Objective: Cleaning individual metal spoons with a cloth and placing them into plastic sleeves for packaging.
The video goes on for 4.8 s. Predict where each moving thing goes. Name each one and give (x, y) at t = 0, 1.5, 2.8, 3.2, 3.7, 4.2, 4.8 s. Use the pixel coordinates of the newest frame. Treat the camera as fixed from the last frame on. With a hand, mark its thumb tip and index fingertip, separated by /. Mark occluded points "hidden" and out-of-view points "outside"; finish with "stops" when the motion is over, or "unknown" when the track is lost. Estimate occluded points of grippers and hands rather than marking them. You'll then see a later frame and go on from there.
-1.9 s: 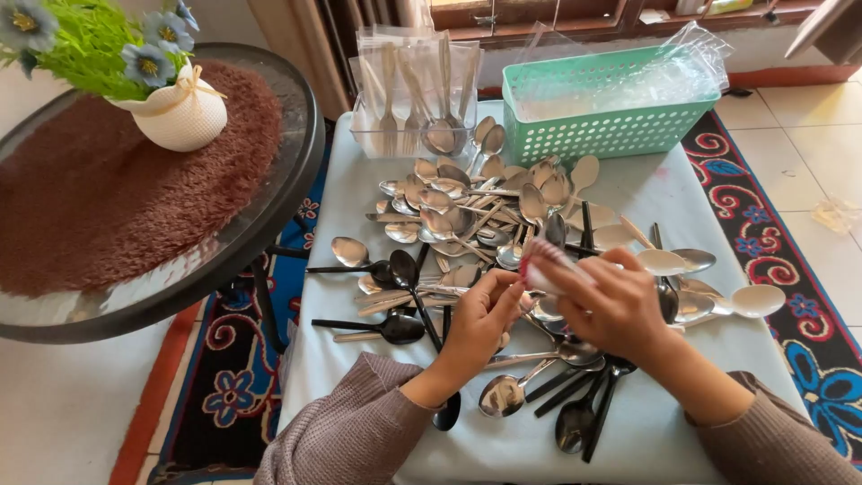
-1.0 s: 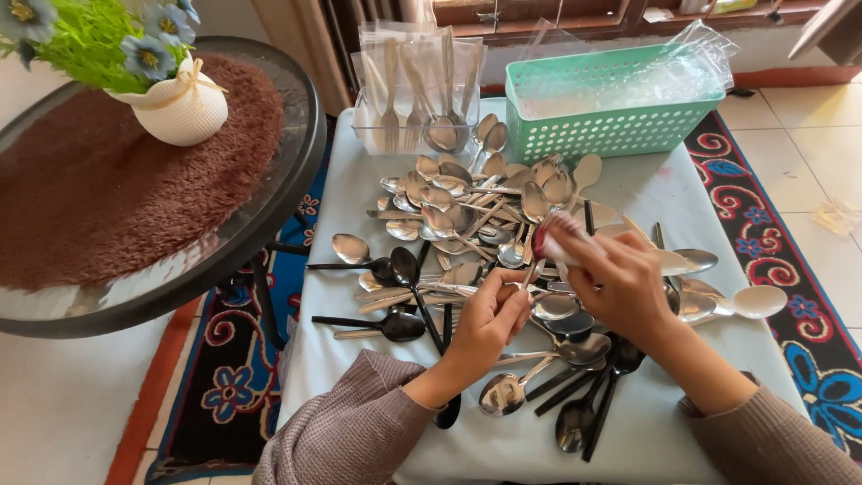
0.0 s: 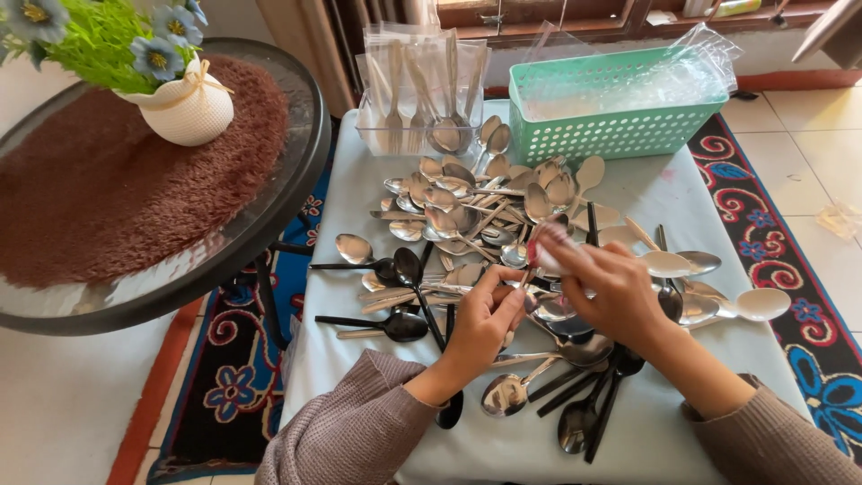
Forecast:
metal spoon: (527, 279) (528, 278) (525, 278) (530, 277) (533, 275) (533, 274) (513, 263)
red and white cloth: (550, 249) (547, 247) (566, 232) (565, 234) (572, 227) (563, 234) (527, 278)
left hand: (519, 290)/(532, 283) (521, 294)/(534, 287) (517, 288)/(533, 279) (527, 290)/(539, 277) (528, 291)/(540, 272) (528, 289)/(538, 269) (503, 273)/(521, 251)
right hand: (564, 267)/(537, 243) (563, 268)/(534, 240) (583, 252)/(557, 217) (585, 253)/(561, 217) (588, 249)/(563, 212) (580, 257)/(556, 222) (545, 295)/(510, 269)

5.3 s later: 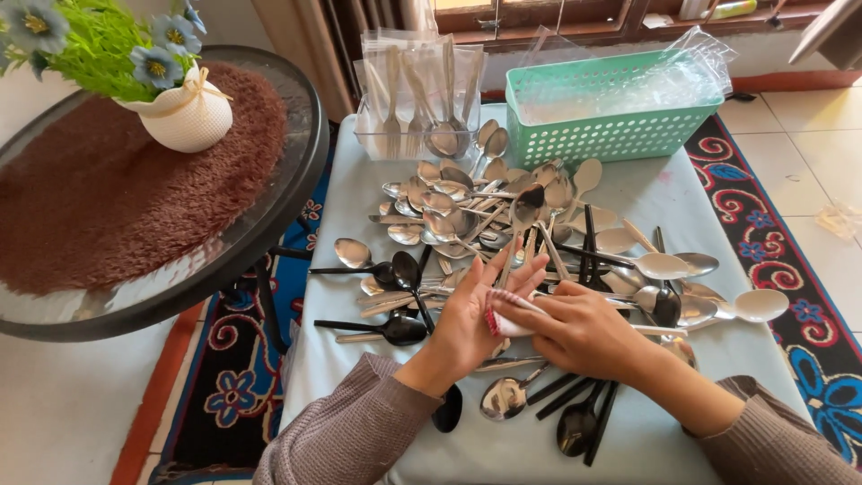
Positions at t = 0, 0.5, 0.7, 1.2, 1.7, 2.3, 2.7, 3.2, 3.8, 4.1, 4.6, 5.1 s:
metal spoon: (509, 261) (502, 260) (505, 258) (508, 259) (514, 259) (529, 261) (532, 271) (528, 270) stops
red and white cloth: (508, 314) (499, 339) (513, 301) (518, 296) (524, 284) (530, 276) (572, 228) (567, 230) (550, 248) (562, 240) (567, 234) (546, 257)
left hand: (473, 256)/(518, 238) (465, 250)/(512, 231) (473, 255)/(513, 234) (476, 255)/(517, 233) (478, 260)/(522, 240) (528, 296)/(538, 248) (522, 290)/(543, 259) (514, 286)/(536, 252) (515, 290)/(534, 258) (515, 294)/(536, 264) (508, 286)/(536, 275) (513, 282)/(520, 309)
right hand: (531, 324)/(490, 305) (527, 342)/(486, 335) (537, 313)/(501, 295) (541, 309)/(502, 287) (546, 299)/(508, 277) (553, 291)/(516, 269) (599, 249)/(568, 216) (591, 253)/(564, 219) (572, 267)/(541, 235) (583, 261)/(555, 225) (584, 256)/(555, 216) (575, 272)/(543, 247)

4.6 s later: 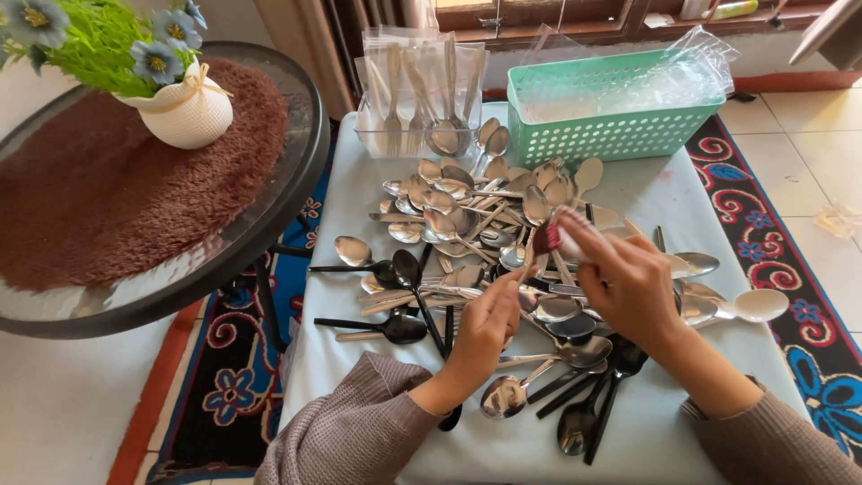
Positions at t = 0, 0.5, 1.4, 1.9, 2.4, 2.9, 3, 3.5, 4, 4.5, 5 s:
red and white cloth: (567, 234) (545, 257) (542, 266) (542, 267) (548, 263) (553, 256) (542, 268) (541, 268) (545, 263) (547, 262) (563, 241)
left hand: (508, 286)/(536, 275) (512, 282)/(520, 309) (517, 289)/(529, 309) (518, 290)/(527, 308) (520, 293)/(529, 309) (517, 291)/(526, 307) (521, 292)/(530, 306) (523, 294)/(531, 304) stops
right hand: (583, 256)/(555, 217) (574, 272)/(542, 247) (569, 278)/(534, 257) (565, 281)/(530, 261) (572, 276)/(537, 255) (571, 271)/(541, 245) (565, 282)/(532, 257) (568, 279)/(534, 257) (571, 279)/(538, 250) (574, 277)/(540, 250) (579, 261)/(552, 225)

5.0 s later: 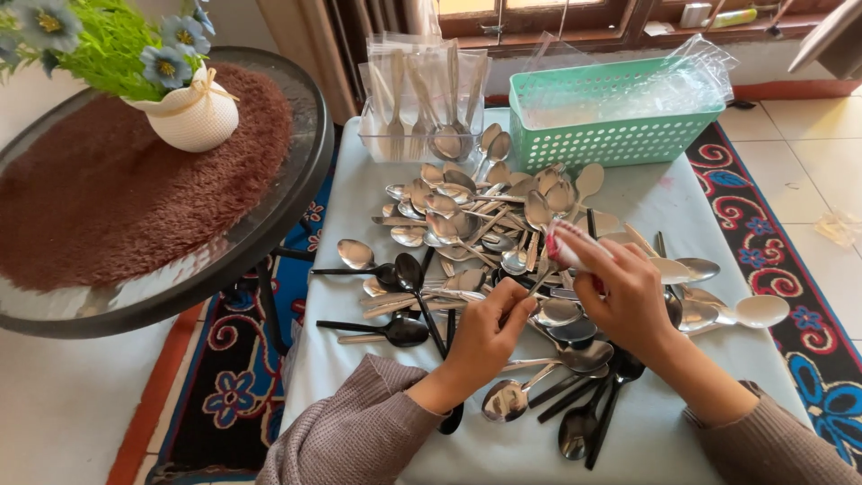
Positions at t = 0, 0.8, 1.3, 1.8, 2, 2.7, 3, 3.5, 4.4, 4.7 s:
red and white cloth: (566, 245) (568, 249) (562, 250) (563, 250) (579, 234) (567, 241) (569, 234) (563, 239) (566, 235) (545, 262)
left hand: (529, 301)/(533, 308) (535, 305)/(531, 318) (531, 301)/(531, 313) (526, 297)/(530, 309) (527, 298)/(531, 309) (522, 291)/(527, 308) stops
right hand: (581, 266)/(554, 230) (582, 268)/(556, 237) (577, 271)/(549, 236) (575, 272)/(550, 235) (594, 254)/(578, 225) (579, 264)/(562, 227) (573, 257)/(567, 219) (570, 261)/(550, 224) (579, 256)/(560, 220) (568, 276)/(540, 252)

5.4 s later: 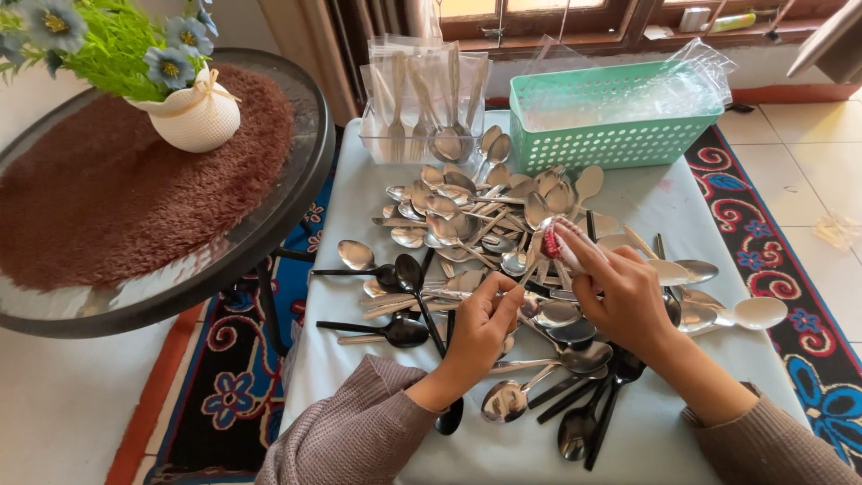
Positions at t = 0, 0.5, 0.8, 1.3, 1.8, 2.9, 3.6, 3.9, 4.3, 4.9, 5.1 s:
red and white cloth: (563, 242) (569, 236) (544, 269) (558, 253) (563, 246) (568, 239) (551, 260) (568, 239) (571, 236) (546, 268) (568, 241)
right hand: (579, 267)/(554, 228) (584, 258)/(560, 222) (570, 283)/(536, 256) (578, 272)/(548, 238) (580, 268)/(552, 233) (581, 260)/(555, 221) (577, 279)/(546, 247) (580, 261)/(557, 225) (586, 258)/(561, 218) (572, 281)/(540, 254) (585, 263)/(560, 225)

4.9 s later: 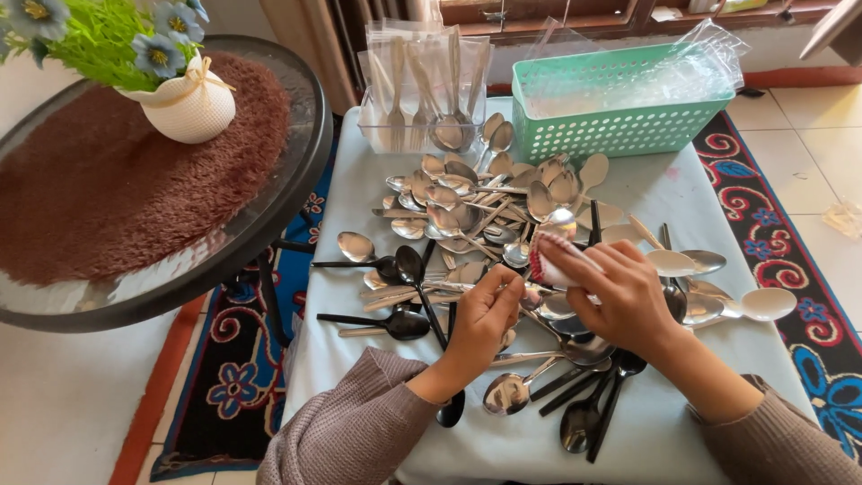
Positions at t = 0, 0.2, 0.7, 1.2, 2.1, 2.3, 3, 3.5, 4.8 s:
red and white cloth: (550, 261) (572, 234) (574, 231) (570, 239) (551, 263) (581, 228) (565, 248) (543, 265) (534, 285)
left hand: (517, 281)/(528, 299) (516, 281)/(528, 301) (511, 277)/(523, 295) (514, 277)/(525, 296) (526, 287)/(535, 299) (526, 287)/(536, 301) (533, 292)/(541, 298) (519, 280)/(541, 267) (486, 262)/(536, 243)
right hand: (576, 275)/(544, 247) (590, 256)/(565, 217) (589, 255)/(567, 217) (589, 262)/(564, 224) (581, 277)/(544, 249) (600, 252)/(573, 210) (588, 267)/(552, 235) (567, 282)/(537, 255) (549, 298)/(518, 274)

